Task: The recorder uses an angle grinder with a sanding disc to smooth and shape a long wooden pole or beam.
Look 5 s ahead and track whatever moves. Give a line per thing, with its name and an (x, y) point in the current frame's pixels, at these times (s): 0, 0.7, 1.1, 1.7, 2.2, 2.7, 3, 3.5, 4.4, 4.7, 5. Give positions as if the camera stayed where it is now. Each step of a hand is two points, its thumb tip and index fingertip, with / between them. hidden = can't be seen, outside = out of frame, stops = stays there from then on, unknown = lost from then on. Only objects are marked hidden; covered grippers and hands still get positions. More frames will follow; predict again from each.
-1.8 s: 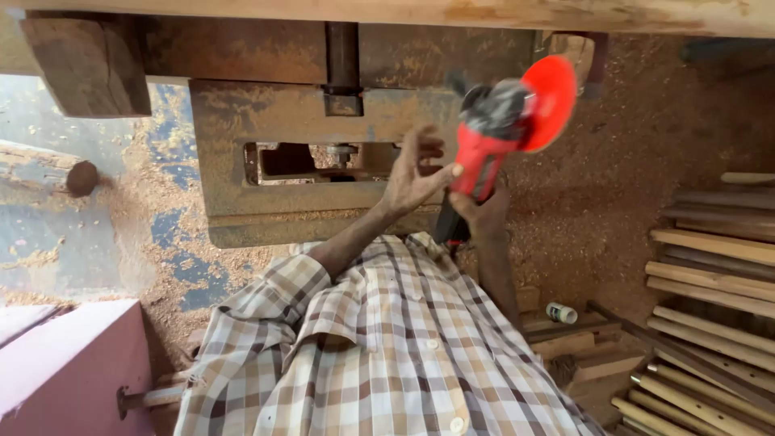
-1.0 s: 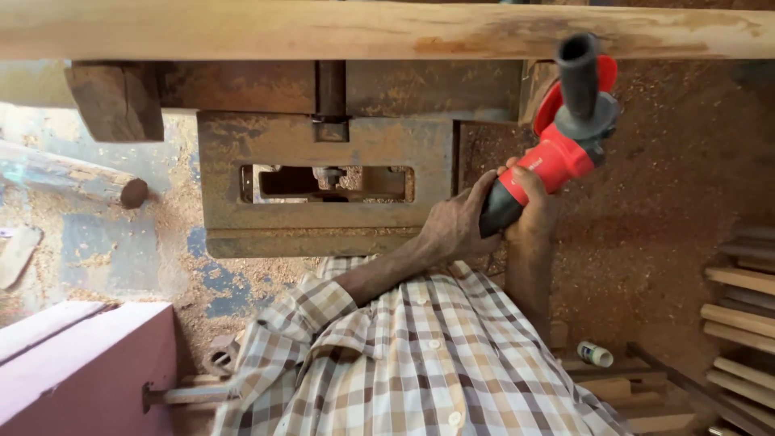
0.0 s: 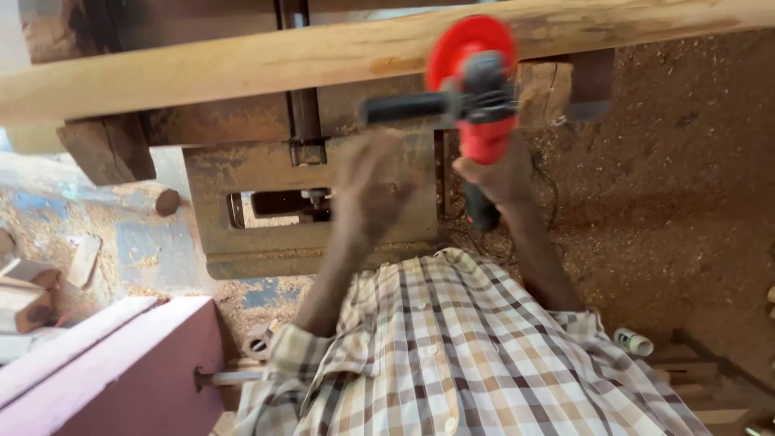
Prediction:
red and black angle grinder: (487, 126) (565, 122) (488, 112) (605, 67) (487, 85) (637, 66) (524, 51) (628, 54) (468, 106) (598, 73) (368, 77)
long pale wooden pole: (394, 48) (394, 48) (394, 48) (394, 48) (388, 49) (400, 43) (389, 34) (439, 14) stops
left hand: (418, 175)/(399, 138) (498, 111)/(495, 78) (415, 113)/(413, 93) (387, 117)/(343, 84) (208, 77)/(217, 57) (204, 48)/(210, 43) (192, 54)/(202, 53) (390, 163)/(390, 160) (479, 186)/(469, 141) (555, 169)/(543, 129) (413, 166)/(408, 157)
right hand: (460, 164)/(469, 140) (530, 140)/(551, 112) (457, 131)/(469, 120) (603, 67)/(598, 61) (468, 89)/(481, 77) (619, 64)/(623, 60) (503, 55)/(504, 51) (608, 52)/(601, 51) (445, 121)/(449, 109) (584, 68)/(586, 69) (348, 93)/(359, 85)

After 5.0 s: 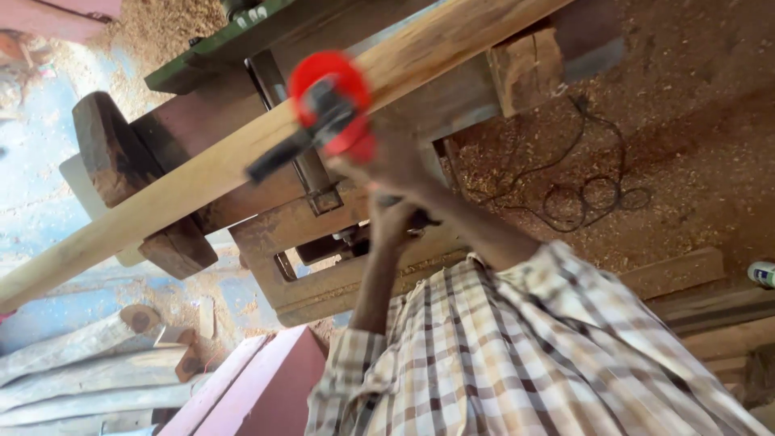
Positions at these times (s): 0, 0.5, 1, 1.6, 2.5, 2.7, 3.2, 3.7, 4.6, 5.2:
red and black angle grinder: (349, 136) (446, 119) (407, 115) (525, 92) (432, 163) (578, 78) (281, 206) (565, 75) (378, 125) (418, 95)
left hand: (420, 196)/(415, 187) (487, 198)/(475, 178) (458, 189)/(443, 174) (555, 189)/(525, 150) (472, 214)/(451, 185) (572, 182)/(537, 138) (359, 234)/(353, 221) (476, 195)/(458, 153) (429, 212)/(405, 169) (490, 180)/(459, 148)
right hand: (331, 161)/(341, 147) (427, 131)/(422, 114) (382, 140)/(377, 118) (501, 97)/(508, 89) (406, 178)/(410, 164) (562, 82)/(562, 77) (274, 234)/(284, 191) (556, 75)/(554, 81) (357, 153)/(370, 142) (386, 121)/(387, 94)

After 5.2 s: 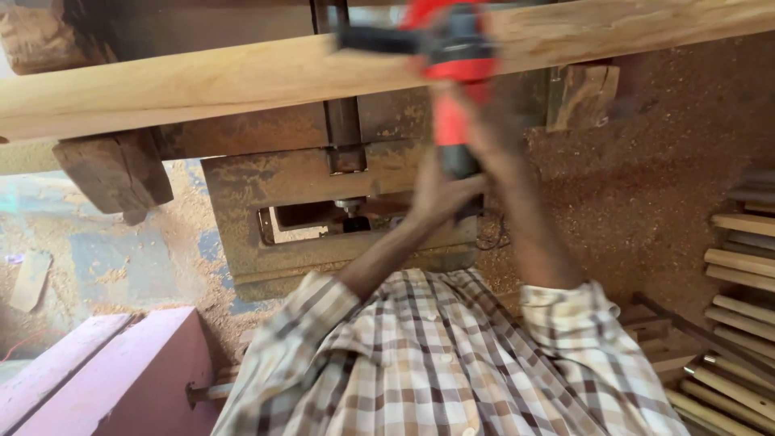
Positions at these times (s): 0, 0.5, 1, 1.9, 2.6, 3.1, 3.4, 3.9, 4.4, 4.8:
red and black angle grinder: (459, 75) (369, 81) (528, 83) (606, 93) (358, 115) (654, 62) (445, 85) (665, 53) (672, 33) (593, 33)
left hand: (489, 180)/(456, 143) (424, 186)/(418, 172) (525, 188)/(491, 151) (574, 179)/(552, 137) (424, 182)/(419, 177) (625, 158)/(597, 122) (477, 171)/(463, 155) (667, 152)/(638, 132) (693, 120)/(672, 118) (608, 137)/(575, 116)
right hand: (449, 86)/(435, 61) (363, 96)/(359, 100) (529, 83)/(506, 96) (622, 93)/(589, 88) (353, 144)/(357, 119) (677, 59)/(633, 72) (442, 96)/(426, 86) (682, 43)/(637, 72) (703, 1)/(648, 35) (617, 25)/(572, 14)

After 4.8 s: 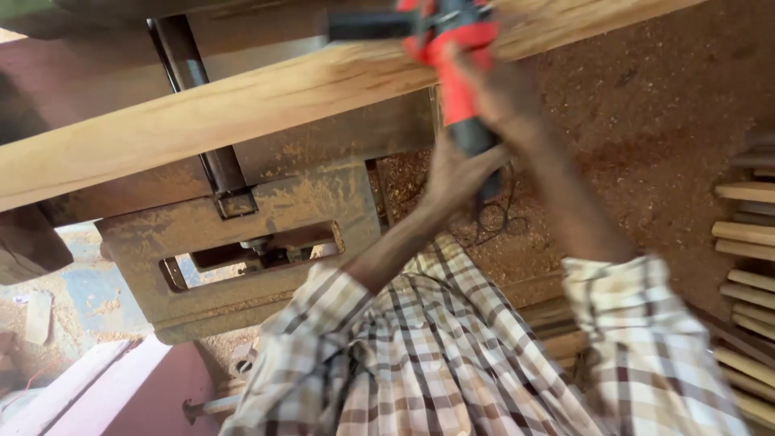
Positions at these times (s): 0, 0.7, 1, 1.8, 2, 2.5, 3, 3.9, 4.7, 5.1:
red and black angle grinder: (461, 51) (569, 51) (370, 92) (502, 92) (317, 120) (448, 145) (518, 144) (671, 54) (665, 46) (573, 48)
left hand: (507, 152)/(480, 129) (558, 160)/(531, 134) (425, 186)/(403, 164) (502, 192)/(479, 159) (369, 204)/(361, 193) (457, 228)/(439, 193) (527, 200)/(504, 166) (648, 139)/(617, 108) (679, 139)/(654, 115) (586, 144)/(567, 131)
right hand: (457, 51)/(434, 34) (576, 42)/(544, 70) (351, 100)/(337, 87) (505, 95)/(494, 94) (300, 137)/(306, 116) (439, 152)/(434, 133) (429, 165)/(433, 130) (695, 41)/(648, 61) (665, 46)/(641, 59) (573, 56)/(549, 43)

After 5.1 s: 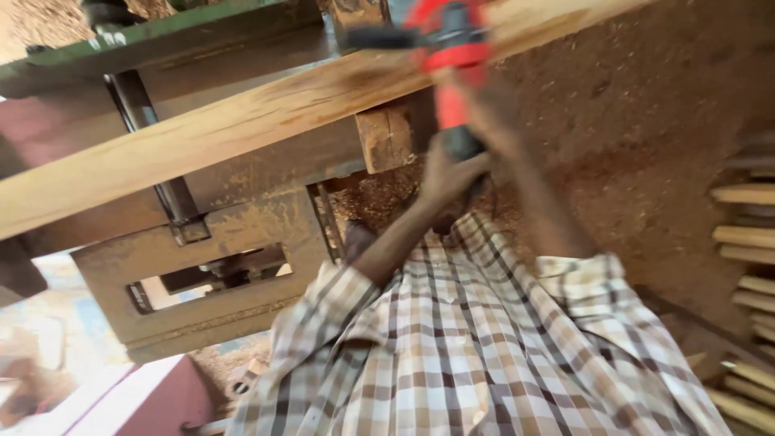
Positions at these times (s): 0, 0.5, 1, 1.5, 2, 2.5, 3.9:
red and black angle grinder: (457, 63) (373, 87) (495, 41) (313, 132) (585, 35) (478, 67) (629, 5)
long pale wooden pole: (279, 111) (279, 111) (279, 111) (279, 111) (252, 103) (267, 106) (283, 144)
left hand: (491, 157)/(476, 145) (436, 165)/(428, 153) (524, 140)/(510, 129) (383, 204)/(369, 187) (136, 150)/(153, 122) (129, 146)/(143, 128) (642, 90)/(629, 84)
right hand: (447, 72)/(433, 61) (357, 96)/(359, 83) (484, 48)/(482, 60) (295, 162)/(303, 149) (603, 11)/(582, 25) (457, 74)/(460, 59) outside/(616, 1)

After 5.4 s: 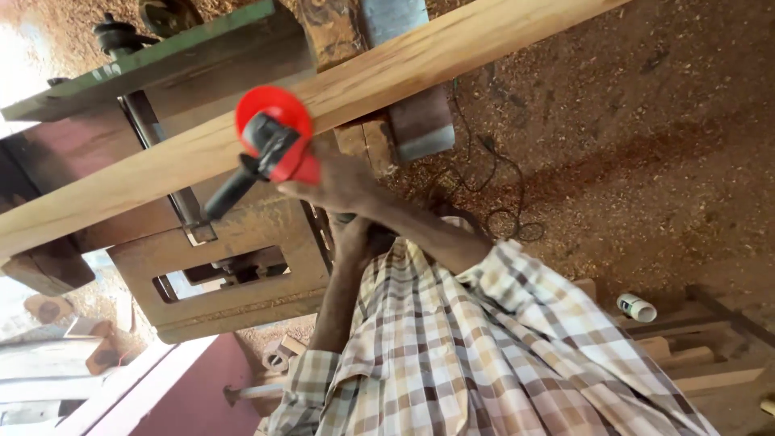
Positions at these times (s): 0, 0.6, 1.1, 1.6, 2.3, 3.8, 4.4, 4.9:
red and black angle grinder: (295, 162) (631, 27) (285, 183) (447, 137) (462, 110) (280, 203) (668, 54) (465, 104)
long pale wooden pole: (230, 140) (230, 140) (230, 140) (230, 140) (309, 138) (314, 134) (314, 134) (317, 115)
left hand: (380, 210)/(378, 204) (616, 139)/(581, 106) (362, 223)/(345, 207) (469, 220)/(436, 183) (226, 180)/(238, 166) (356, 240)/(332, 219) (420, 183)/(423, 177) (233, 158)/(236, 142)
right hand: (286, 187)/(300, 145) (619, 31)/(595, 51) (275, 212)/(288, 192) (428, 146)/(435, 121) (449, 118)/(452, 108) (276, 229)/(284, 195) (684, 47)/(656, 54) (450, 119)/(451, 106)

